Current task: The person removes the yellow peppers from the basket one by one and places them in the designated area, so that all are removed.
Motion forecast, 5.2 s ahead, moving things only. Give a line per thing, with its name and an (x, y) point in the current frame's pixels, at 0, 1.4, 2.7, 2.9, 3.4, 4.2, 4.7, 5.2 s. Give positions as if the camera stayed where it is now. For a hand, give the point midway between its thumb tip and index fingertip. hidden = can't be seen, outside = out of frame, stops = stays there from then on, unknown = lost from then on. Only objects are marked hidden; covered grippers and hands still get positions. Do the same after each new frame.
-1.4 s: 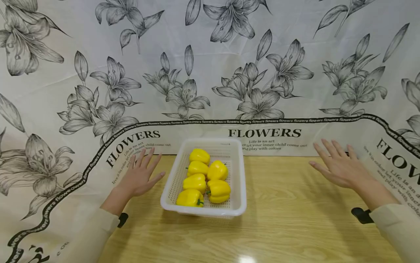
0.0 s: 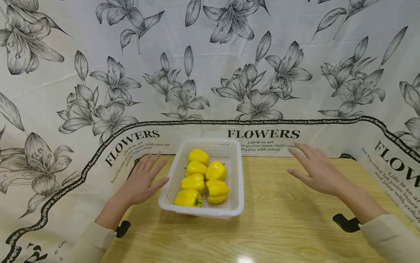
yellow bell pepper: (217, 191) (217, 191) (217, 191) (217, 191) (216, 195) (212, 191) (212, 177) (226, 165)
left hand: (174, 169) (180, 182) (181, 189) unknown
right hand: (293, 159) (259, 168) (222, 184) (218, 188) (217, 193) (215, 185) (220, 170) (233, 159)

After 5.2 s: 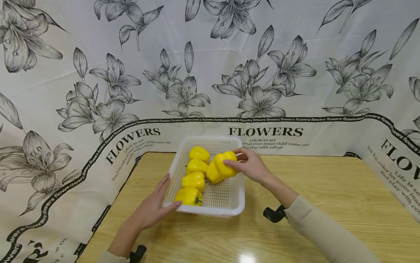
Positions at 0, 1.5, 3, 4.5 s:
yellow bell pepper: (226, 164) (255, 157) (259, 162) (259, 162)
right hand: (234, 158) (264, 149) (270, 156) (262, 157)

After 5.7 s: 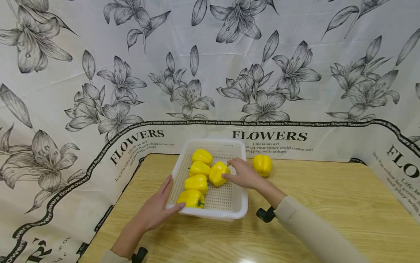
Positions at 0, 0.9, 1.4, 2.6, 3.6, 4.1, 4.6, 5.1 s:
yellow bell pepper: (219, 174) (219, 174) (217, 176) (217, 178) (217, 177) (216, 169) (220, 161) (233, 160)
right hand: (231, 168) (226, 169) (222, 168) (224, 179) (221, 171) (222, 161) (229, 155) (242, 154)

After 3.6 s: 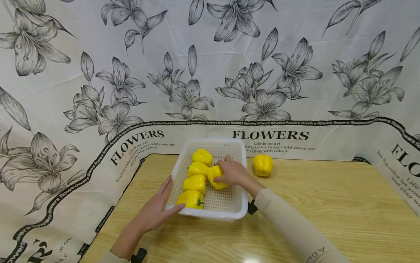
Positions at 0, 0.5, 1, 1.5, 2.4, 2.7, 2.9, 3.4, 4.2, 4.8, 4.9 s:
yellow bell pepper: (217, 178) (216, 169) (219, 161) (232, 161) (257, 161) (267, 160) (272, 159) (282, 160) (285, 165) stops
right hand: (221, 171) (222, 161) (229, 155) (242, 154) (267, 153) (276, 152) (281, 152) (292, 153) (295, 158) stops

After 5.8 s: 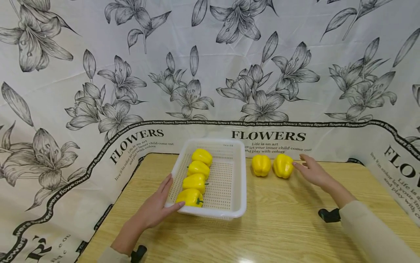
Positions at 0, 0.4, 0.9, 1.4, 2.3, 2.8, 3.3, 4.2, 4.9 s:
right hand: (302, 157) (294, 157) (279, 159) (262, 165) (225, 186) (210, 194) (204, 196) (201, 196) (198, 193)

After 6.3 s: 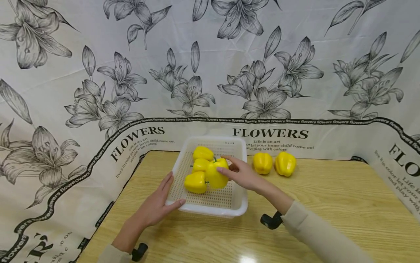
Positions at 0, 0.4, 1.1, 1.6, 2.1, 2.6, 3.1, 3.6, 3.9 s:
yellow bell pepper: (217, 175) (232, 166) (254, 164) (271, 162) (289, 161) (303, 159) (310, 163) (310, 167) (309, 167)
right hand: (225, 163) (240, 154) (262, 152) (280, 149) (300, 148) (315, 148) (324, 153) (324, 158) (324, 157)

